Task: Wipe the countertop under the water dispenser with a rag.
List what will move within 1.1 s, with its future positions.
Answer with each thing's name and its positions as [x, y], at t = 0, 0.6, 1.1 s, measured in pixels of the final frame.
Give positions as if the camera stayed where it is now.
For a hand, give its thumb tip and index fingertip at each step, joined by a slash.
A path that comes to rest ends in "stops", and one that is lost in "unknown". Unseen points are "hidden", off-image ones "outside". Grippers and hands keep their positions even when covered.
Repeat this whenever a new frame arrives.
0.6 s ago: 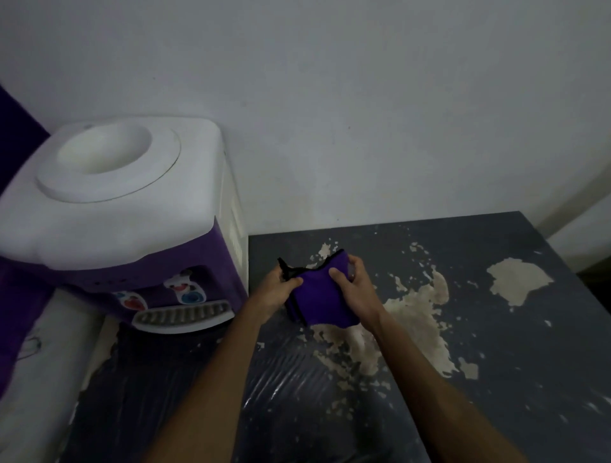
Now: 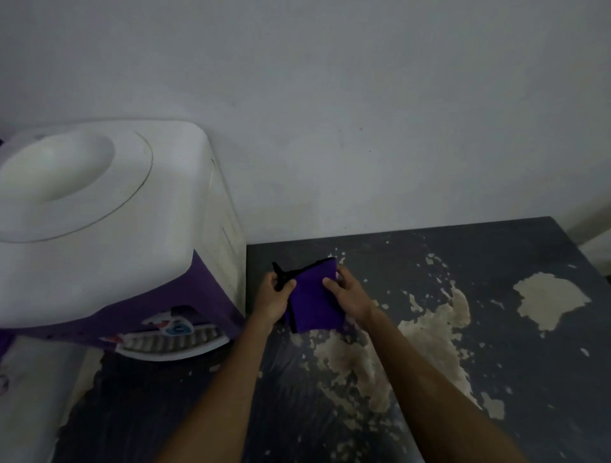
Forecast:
purple rag with black edging: [313, 296] [314, 304] [313, 313]
left hand: [296, 278]/[287, 274] [296, 307]/[278, 302] [310, 331]/[300, 300]
right hand: [322, 279]/[325, 268] [334, 303]/[346, 290] [320, 331]/[326, 305]

